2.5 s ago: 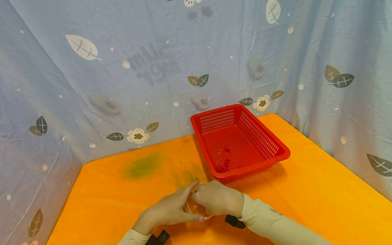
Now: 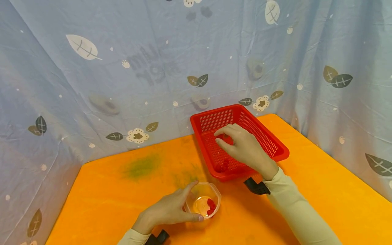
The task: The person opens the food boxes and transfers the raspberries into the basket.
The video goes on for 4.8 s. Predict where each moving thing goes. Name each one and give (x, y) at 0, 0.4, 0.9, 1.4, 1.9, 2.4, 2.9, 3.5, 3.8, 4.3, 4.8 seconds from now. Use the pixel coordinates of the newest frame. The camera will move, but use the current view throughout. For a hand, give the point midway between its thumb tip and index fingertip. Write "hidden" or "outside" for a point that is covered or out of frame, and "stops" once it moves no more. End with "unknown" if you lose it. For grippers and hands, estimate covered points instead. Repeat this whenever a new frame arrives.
right hand: (217, 140) (223, 137) (227, 139) (227, 139) (207, 163) (196, 192) (202, 202) (209, 208) (207, 211) (206, 214) (202, 213)

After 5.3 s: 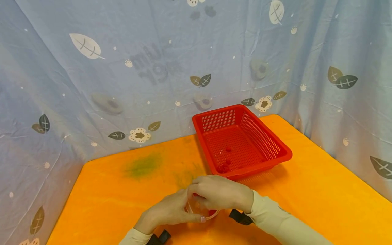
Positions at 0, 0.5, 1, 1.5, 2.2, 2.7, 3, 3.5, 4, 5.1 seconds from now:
red raspberry: hidden (196, 185) (195, 175) (197, 165) (209, 148) (213, 143) (216, 142) (218, 141) hidden hidden
left hand: (205, 207) (205, 201) stops
right hand: (193, 203) (195, 192) (193, 180) (196, 170) (208, 152) (214, 145) (216, 143) (218, 143) (222, 142) (204, 174)

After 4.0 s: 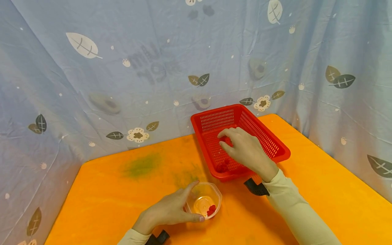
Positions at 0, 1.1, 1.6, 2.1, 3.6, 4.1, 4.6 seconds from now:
right hand: (221, 142) (202, 174) (193, 202) (198, 204) (205, 215) (209, 216) (205, 220)

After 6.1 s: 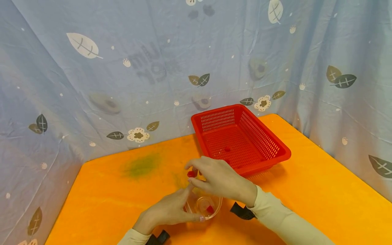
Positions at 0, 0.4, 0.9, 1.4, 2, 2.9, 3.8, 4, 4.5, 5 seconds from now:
red raspberry: (192, 174) (199, 162) (204, 152) (216, 140) hidden hidden hidden hidden hidden hidden
right hand: (188, 178) (196, 166) (204, 155) (215, 143) (231, 132) (208, 168) (198, 207) (201, 209) (208, 216) (205, 218)

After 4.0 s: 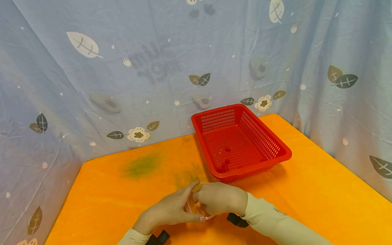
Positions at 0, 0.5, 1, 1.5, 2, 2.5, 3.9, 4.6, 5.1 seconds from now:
red raspberry: hidden hidden hidden hidden (209, 207) (201, 200) (192, 166) (204, 149) (215, 138)
right hand: (201, 209) (208, 216) (205, 218) (204, 217) (211, 220) (201, 207) (191, 171) (203, 153) (214, 141)

